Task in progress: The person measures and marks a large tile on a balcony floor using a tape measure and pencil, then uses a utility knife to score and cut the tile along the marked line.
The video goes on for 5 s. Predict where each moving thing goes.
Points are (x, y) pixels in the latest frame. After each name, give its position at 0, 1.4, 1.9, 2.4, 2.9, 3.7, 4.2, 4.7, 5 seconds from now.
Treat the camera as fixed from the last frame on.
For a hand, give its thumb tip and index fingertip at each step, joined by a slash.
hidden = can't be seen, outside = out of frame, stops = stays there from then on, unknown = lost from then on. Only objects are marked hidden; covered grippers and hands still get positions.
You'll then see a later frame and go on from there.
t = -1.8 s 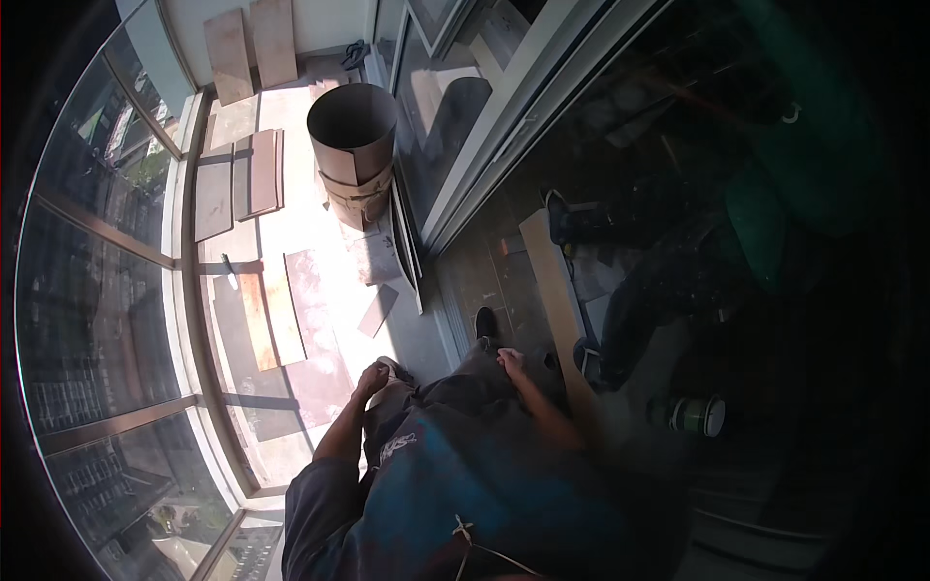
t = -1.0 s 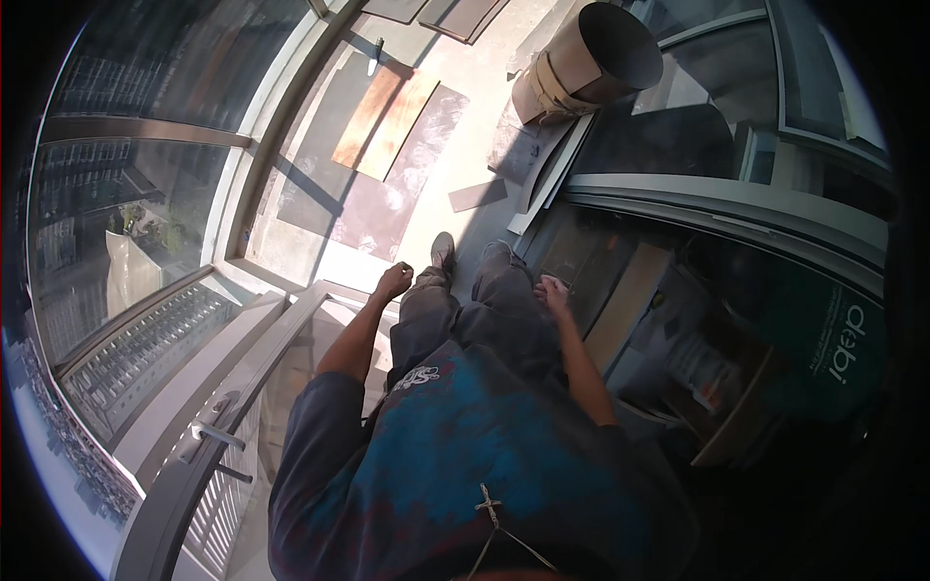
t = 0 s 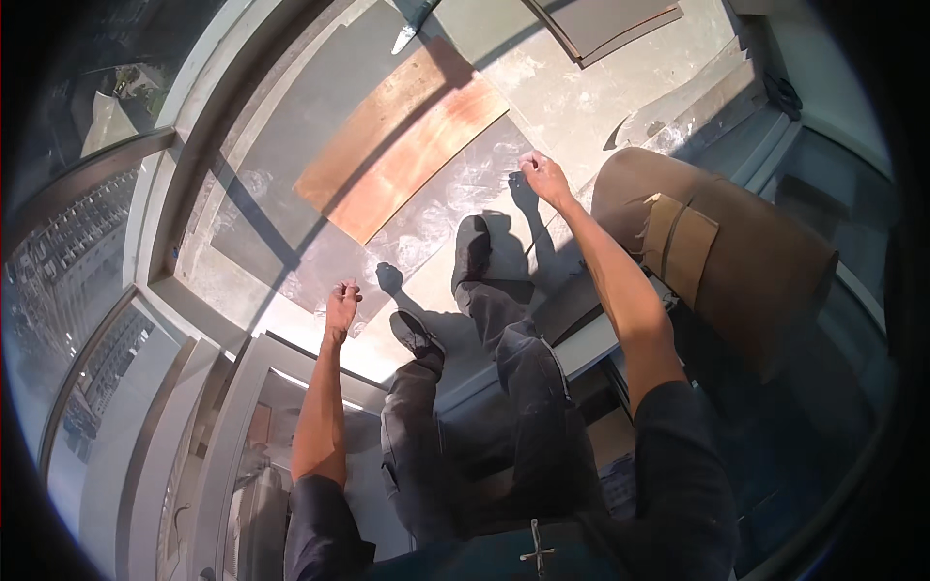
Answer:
small reddish plywood board: (403, 142) (366, 164) (337, 194) (223, 359) (180, 464) (255, 271) (263, 298) stops
large dusty gray tile sheet: (421, 218) (433, 217) (471, 194) (398, 187) (465, 355) (520, 432) outside outside (636, 556)
left hand: (351, 288)/(354, 285) (306, 229)/(320, 241) (302, 278)/(320, 294) (243, 451)/(261, 444) (223, 477)/(235, 465) (262, 303)/(276, 306) (397, 412)/(372, 373) (433, 542)/(430, 548) (346, 528)/(352, 520)
right hand: (522, 172)/(523, 171) (512, 166)/(526, 165) (516, 150)/(528, 156) (527, 223)/(539, 233) (765, 443)/(747, 439) unknown

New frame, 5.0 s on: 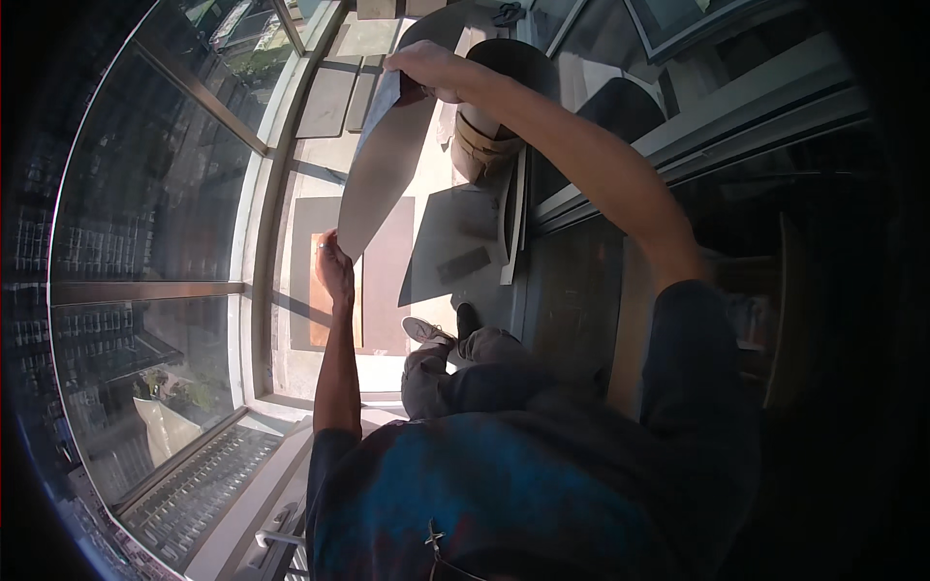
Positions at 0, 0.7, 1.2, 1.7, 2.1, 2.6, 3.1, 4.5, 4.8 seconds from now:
large dusty gray tile sheet: (387, 153) (427, 225) (464, 341) (590, 369) (700, 424) (711, 459) (745, 462) (786, 436) (803, 378)
left hand: (337, 242)/(336, 234) (309, 259)/(307, 252) (403, 294)/(402, 287) (549, 351)/(546, 346) (661, 407)/(664, 404) (672, 461)/(685, 449) (584, 341)/(569, 338) (722, 272)/(716, 282) (746, 220)/(740, 227)
right hand: (391, 68)/(397, 80) (517, 143)/(464, 161) (578, 334)/(592, 326) (611, 371)/(621, 376) (686, 410)/(695, 418) (709, 479)/(714, 482) (749, 513)/(753, 519) (780, 573)/outside (777, 520)/(772, 532)

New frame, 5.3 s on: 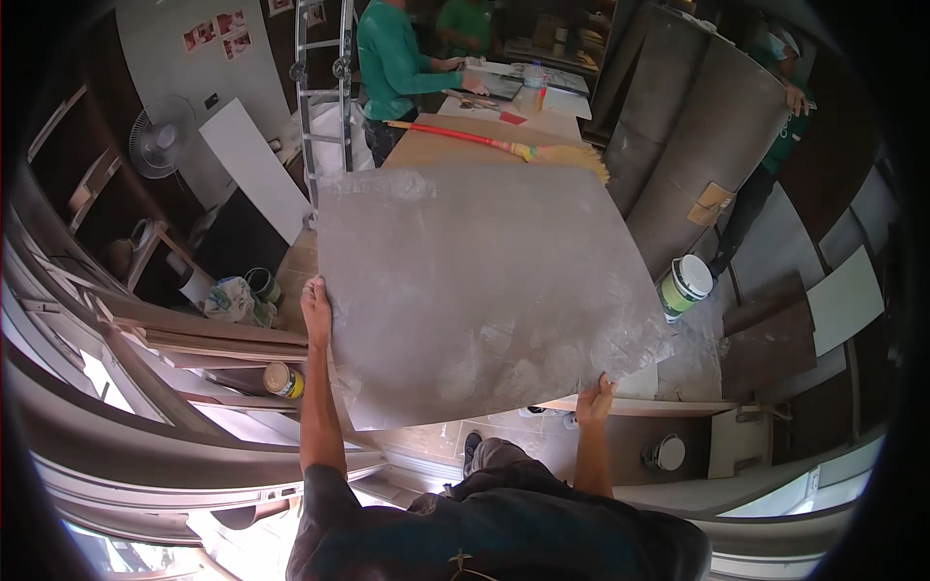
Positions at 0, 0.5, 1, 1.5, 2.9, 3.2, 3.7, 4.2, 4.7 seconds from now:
large dusty gray tile sheet: (480, 283) (487, 275) (472, 269) (460, 260) (470, 252) (466, 232) (479, 183) (463, 161) (460, 172)
left hand: (319, 281)/(327, 283) (324, 252)/(328, 258) (323, 229)/(323, 238) (332, 217)/(335, 226) (343, 209)/(348, 216) (352, 192)/(353, 198) (380, 133)/(379, 135) (354, 202)/(351, 202) (355, 199)/(357, 207)
right hand: (604, 373)/(612, 367) (579, 390)/(589, 383) (547, 412)/(551, 409) (533, 406)/(542, 403) (541, 381)/(550, 380) (544, 349)/(557, 348) (571, 240)/(574, 240) (558, 298)/(557, 301) (543, 336)/(545, 337)

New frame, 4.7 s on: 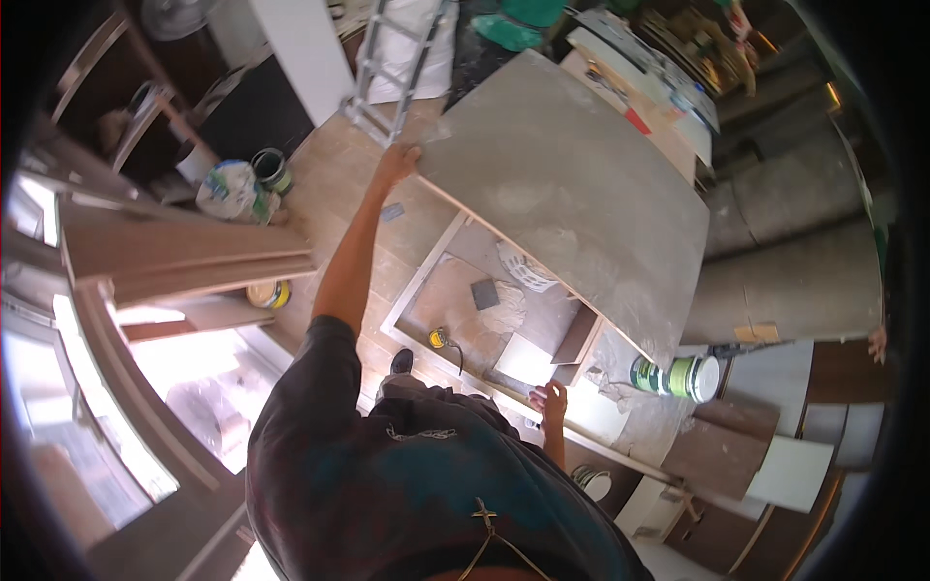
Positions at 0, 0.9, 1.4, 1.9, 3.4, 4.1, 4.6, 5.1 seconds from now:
large dusty gray tile sheet: (567, 196) (595, 406) stops
left hand: (419, 150)/(417, 157) (487, 390)/(483, 387) (459, 428)/(455, 428) (424, 476)/(422, 471) (419, 490)/(418, 486) (418, 473)/(419, 468) (427, 478)/(428, 475) (434, 477)/(429, 472)
right hand: (549, 386)/(550, 383) (535, 396)/(538, 394) (523, 414)/(522, 409) (468, 488)/(452, 473) outside (450, 443)/(439, 430) (492, 419)/(487, 411) (475, 421)/(472, 416)

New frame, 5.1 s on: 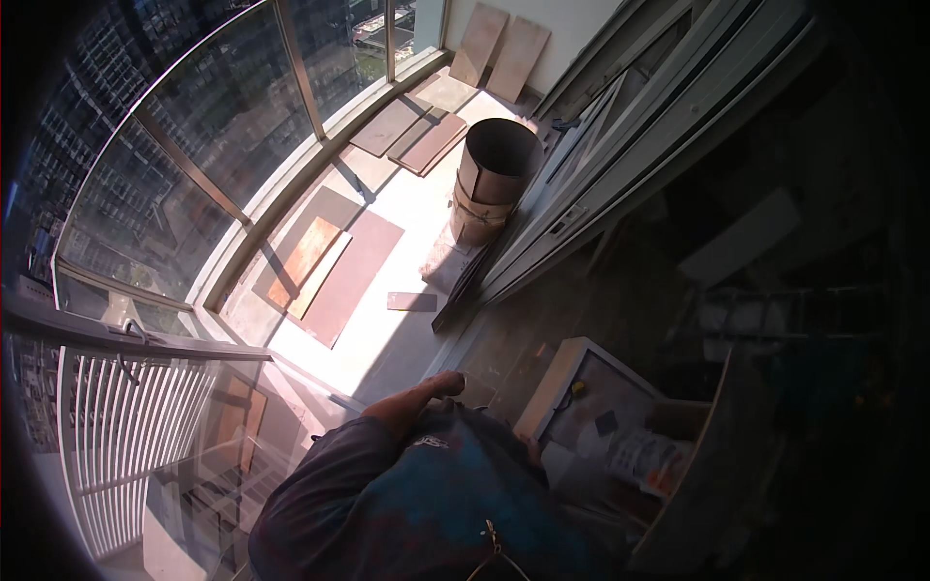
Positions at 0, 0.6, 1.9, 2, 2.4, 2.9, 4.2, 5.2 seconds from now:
yellow and black tape measure: (578, 388) (578, 388) (555, 393) (565, 402) (583, 395) (517, 352) (446, 232) (533, 113)
left hand: (456, 396)/(457, 390) (462, 381)/(464, 375) (416, 386)/(407, 384) (444, 389)/(436, 389) (510, 390)/(503, 389) (516, 339)/(513, 346) (249, 139)/(251, 138) (440, 79)/(444, 84)
right hand: (521, 433)/(521, 430) (526, 429)/(526, 427) (545, 390)/(554, 398) (559, 394)/(562, 403) (572, 392)/(575, 393) (517, 346)/(509, 344) (432, 222)/(437, 228) (512, 95)/(516, 104)

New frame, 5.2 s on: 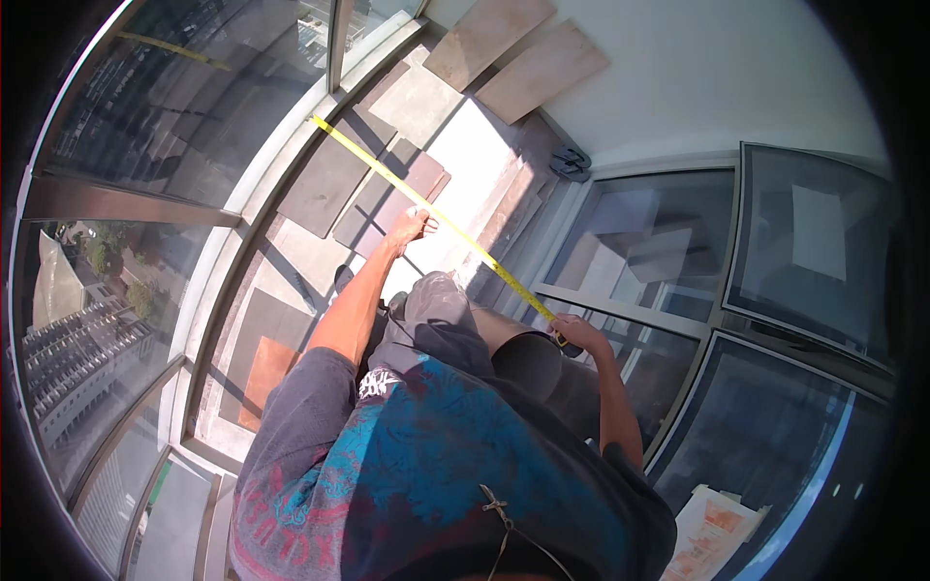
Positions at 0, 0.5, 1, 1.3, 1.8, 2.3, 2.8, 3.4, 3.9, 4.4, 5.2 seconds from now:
yellow and black tape measure: (568, 341) (637, 114) (577, 21) (568, 6) outside outside outside (582, 63) (592, 84) (594, 90) (597, 91)
left hand: (428, 209)/(434, 218) (422, 179)/(426, 184) (482, 155)/(483, 161) (472, 156)/(472, 161) (463, 177)/(467, 180) (476, 156)/(479, 162) (471, 176)/(472, 180) (470, 161)/(474, 165) (454, 150)/(455, 155) (463, 147)/(463, 152) (460, 158)/(462, 161)
right hand: (554, 324)/(553, 329) (623, 113)/(628, 116) (566, 19)/(574, 22) (556, 4)/(563, 8) outside outside outside (570, 51)/(572, 57) (587, 70)/(586, 78) (590, 77)/(590, 83) (592, 81)/(593, 82)

